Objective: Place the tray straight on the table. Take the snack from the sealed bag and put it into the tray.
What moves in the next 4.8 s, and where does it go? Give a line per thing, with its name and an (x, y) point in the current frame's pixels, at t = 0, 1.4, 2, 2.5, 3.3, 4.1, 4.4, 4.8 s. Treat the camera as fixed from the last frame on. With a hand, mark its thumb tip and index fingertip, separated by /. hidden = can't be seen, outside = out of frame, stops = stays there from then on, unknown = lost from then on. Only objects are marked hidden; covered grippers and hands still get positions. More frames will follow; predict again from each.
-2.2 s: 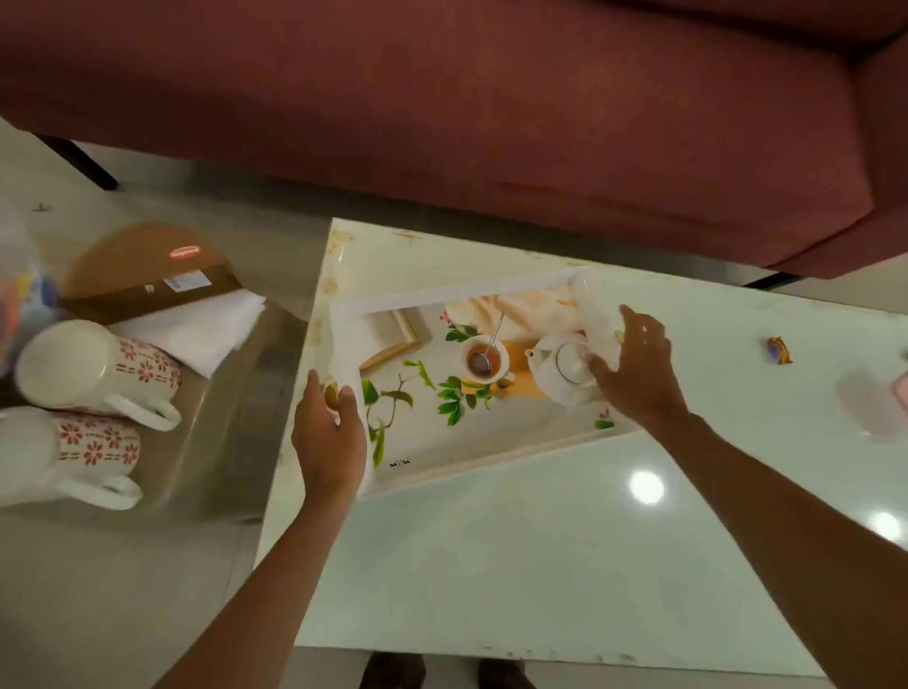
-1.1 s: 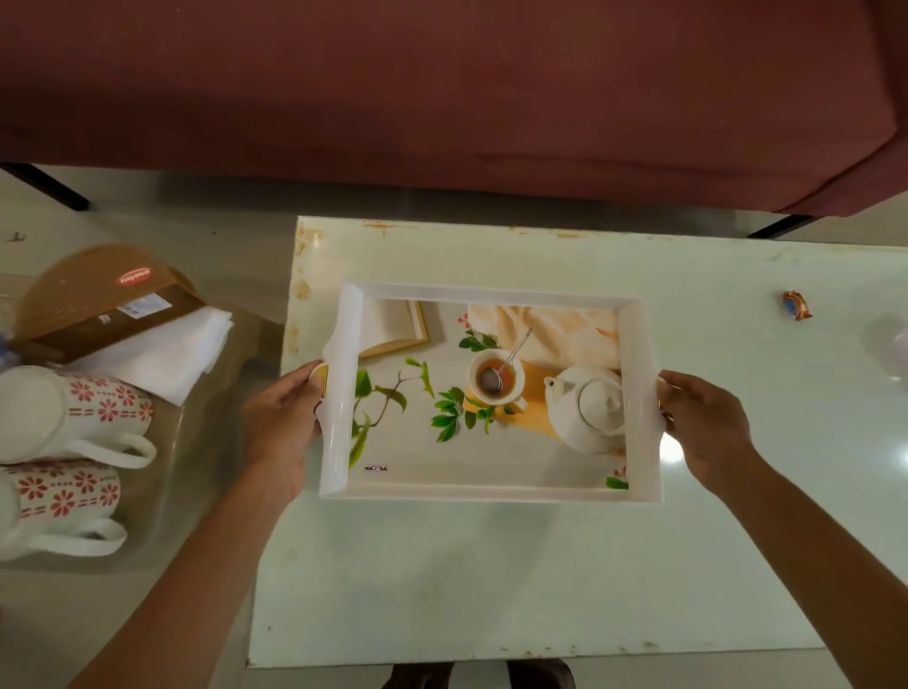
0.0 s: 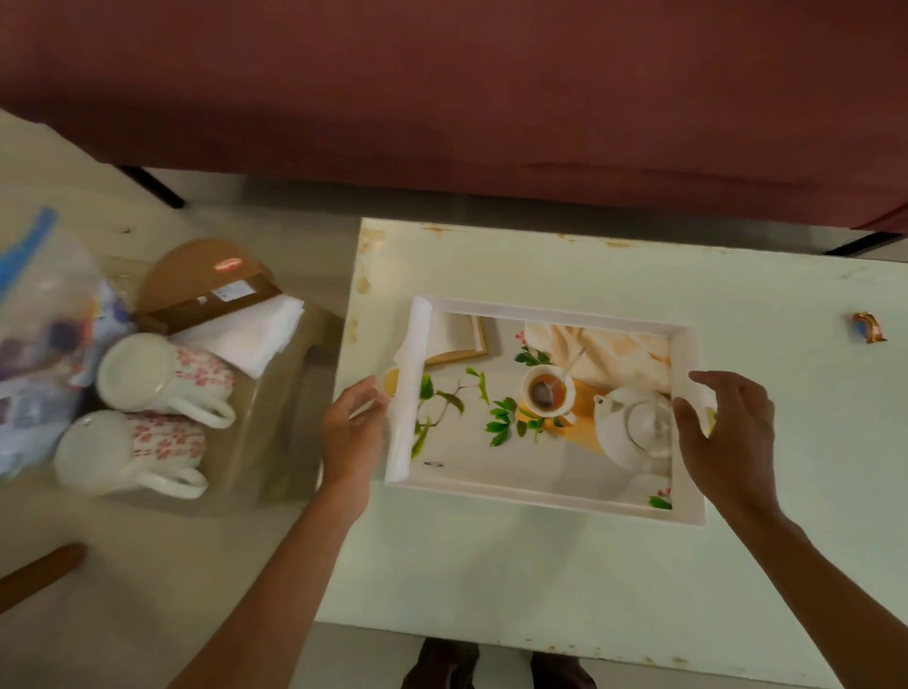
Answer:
clear zip bag with blue seal: (50, 341) outside outside (506, 521) (616, 466) (559, 452) (554, 423) (559, 424)
pink snack packet: hidden hidden hidden hidden hidden (578, 517) (585, 453) (571, 505)
left hand: (382, 397)/(376, 377) outside outside (546, 679)/outside (646, 487)/(615, 509) (442, 392)/(439, 450) (371, 386)/(381, 442) (435, 420)/(435, 487)
right hand: (682, 408)/(693, 378) outside/(25, 347) outside (486, 630)/(456, 651) (679, 498)/(651, 491) (718, 450)/(688, 460) (816, 440)/(782, 417) (630, 481)/(647, 437)

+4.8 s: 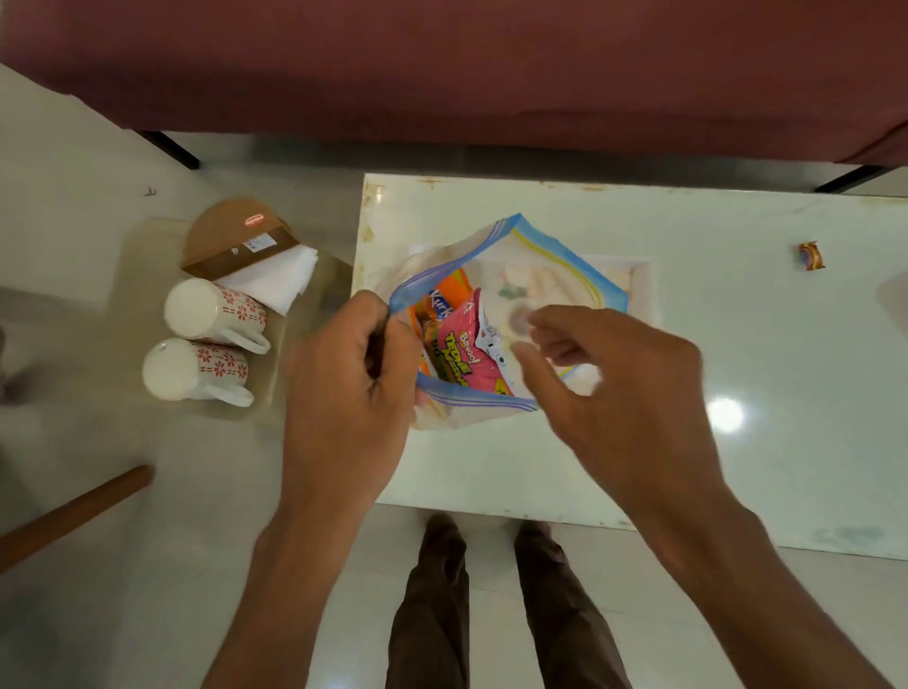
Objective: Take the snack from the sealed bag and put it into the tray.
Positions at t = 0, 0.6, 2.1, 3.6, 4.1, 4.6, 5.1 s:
clear zip bag with blue seal: (494, 324) (482, 398) (498, 336) (504, 393) (448, 377) (474, 350) (484, 355)
pink snack packet: (468, 348) (483, 387) (645, 302) (655, 291) stops
orange Kurkure snack packet: hidden hidden hidden (453, 372) (543, 407) (728, 357) (658, 372)
orange Kurkure snack packet: hidden hidden hidden hidden hidden (475, 324) (502, 325)
orange Kurkure snack packet: hidden hidden hidden hidden hidden (448, 337) (476, 336)
orange Kurkure snack packet: hidden hidden hidden hidden hidden (419, 343) (450, 347)
left hand: (397, 311)/(399, 351) (403, 376)/(407, 413) (384, 317)/(389, 297) (392, 368)/(397, 337) (365, 345)/(367, 316) (366, 318)/(364, 293) (376, 327)/(376, 300)
right hand: (516, 344)/(532, 319) (473, 400)/(494, 352) (656, 291)/(666, 291) (450, 385)/(451, 372) (549, 397)/(537, 355) (747, 342)/(742, 329) (667, 351)/(677, 350)

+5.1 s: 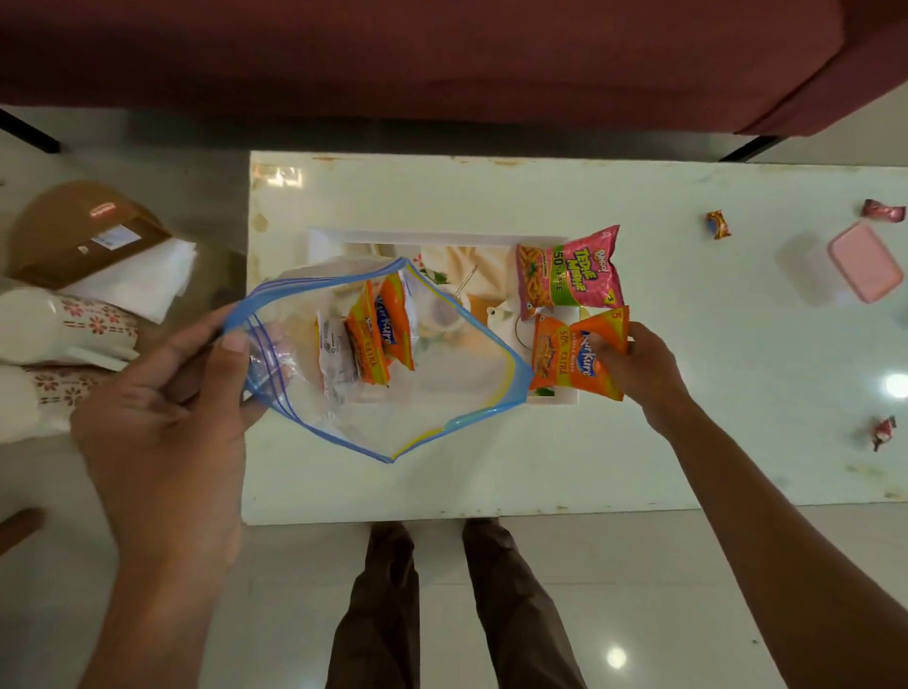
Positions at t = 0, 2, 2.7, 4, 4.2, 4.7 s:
clear zip bag with blue seal: (377, 358) (302, 347) (350, 343) (402, 417) (391, 401) (338, 357)
orange Kurkure snack packet: (582, 354) (562, 366) stops
orange Kurkure snack packet: (396, 321) hidden (538, 270) (516, 281) stops
orange Kurkure snack packet: (366, 337) (307, 339) (340, 327) (402, 356) (388, 354) (714, 289)
orange Kurkure snack packet: (335, 352) (250, 331) (291, 338) (333, 382) (345, 387) (295, 366)
left hand: (231, 337)/(230, 304) (188, 337)/(188, 304) (200, 332)/(198, 296) (268, 402)/(253, 359) (248, 382)/(238, 343) (194, 355)/(179, 322)

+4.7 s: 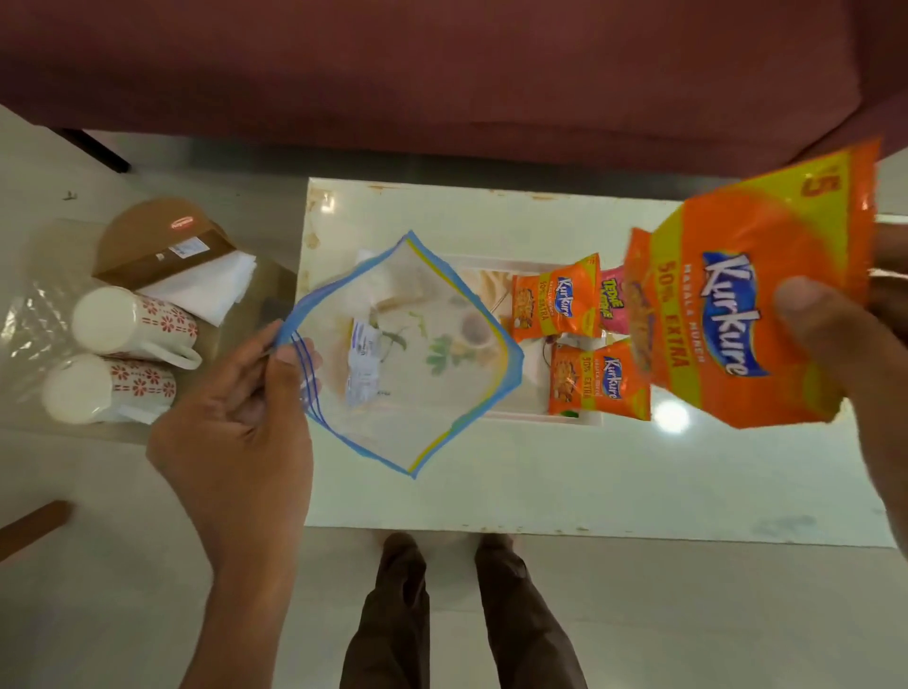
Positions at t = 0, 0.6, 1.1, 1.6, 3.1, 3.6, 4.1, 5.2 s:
clear zip bag with blue seal: (402, 355) (388, 369) (398, 371) (432, 398) hidden hidden (439, 432) (602, 482)
orange Kurkure snack packet: (745, 305) (550, 378) (576, 369) stops
orange Kurkure snack packet: (363, 361) (363, 365) (369, 370) (376, 367) (523, 291) (535, 299) stops
left hand: (284, 345)/(275, 316) (263, 350)/(257, 321) (279, 359)/(269, 327) (321, 372)/(311, 337) unknown
right hand: (828, 286)/(766, 224) (564, 370)/(570, 363) (618, 379)/(623, 363) (389, 369)/(372, 323) (536, 248)/(531, 236) (556, 263)/(549, 244) (430, 473)/(483, 311) (526, 470)/(512, 458)

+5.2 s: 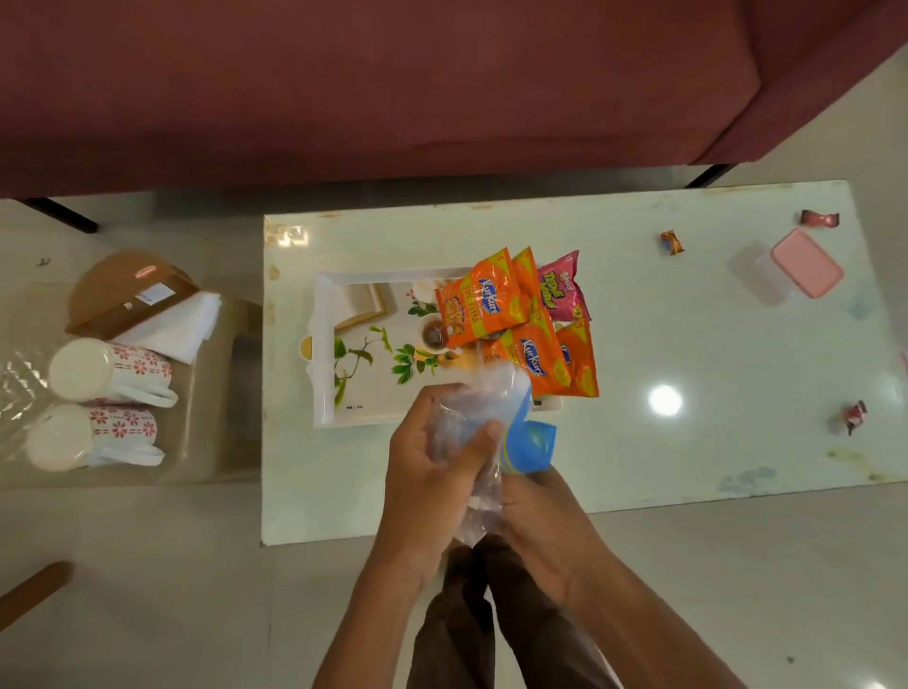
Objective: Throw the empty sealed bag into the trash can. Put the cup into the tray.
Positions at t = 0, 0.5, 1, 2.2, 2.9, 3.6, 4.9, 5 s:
clear zip bag with blue seal: (485, 433) (602, 416) outside outside outside hidden hidden hidden
left hand: (507, 420)/(482, 387) (548, 396)/(544, 382) outside/(890, 390) outside outside (776, 408)/(735, 373) (125, 502)/(89, 484) (107, 474)/(54, 458)
right hand: (463, 448)/(451, 439) (595, 493)/(612, 418) outside outside outside (778, 397)/(793, 355) (258, 484)/(258, 432) (219, 462)/(221, 410)

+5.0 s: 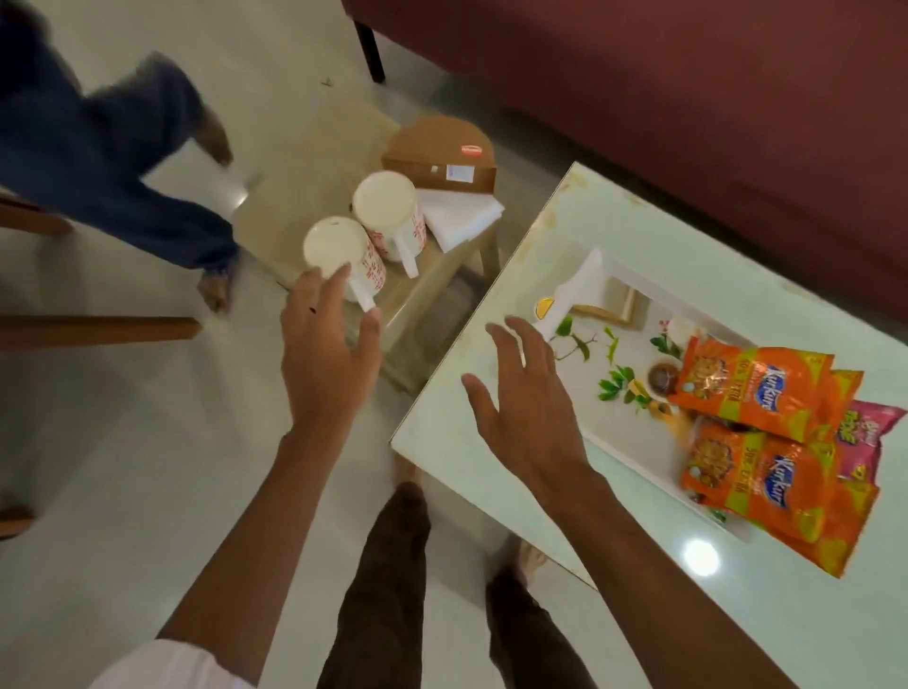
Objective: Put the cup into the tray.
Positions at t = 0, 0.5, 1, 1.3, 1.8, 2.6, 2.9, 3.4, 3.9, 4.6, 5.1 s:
white mug with red flowers: (389, 212) (389, 212) (383, 210) (439, 188) (699, 331) (686, 326) (692, 323) (710, 325) stops
white mug with red flowers: (342, 256) (348, 263) (355, 267) (352, 264) (349, 267) (570, 367) (618, 393) (640, 400) (637, 402) (634, 405) (633, 416)
left hand: (372, 311)/(343, 266) (371, 255)/(325, 204) (373, 267)/(334, 219) (370, 276)/(333, 221) (380, 284)/(342, 221) (606, 408)/(600, 315) (651, 430)/(645, 341) (698, 432)/(653, 361) (689, 441)/(656, 368) (696, 444)/(661, 364) (660, 403)/(647, 380)
right hand: (468, 371)/(491, 323) (384, 237)/(369, 153) (371, 242)/(357, 175) (412, 220)/(439, 132) (677, 359)/(713, 296) (670, 345)/(701, 291) (673, 351)/(705, 284) (735, 418)/(752, 374) (653, 441)/(692, 392) (642, 440)/(682, 398) (660, 448)/(680, 396)

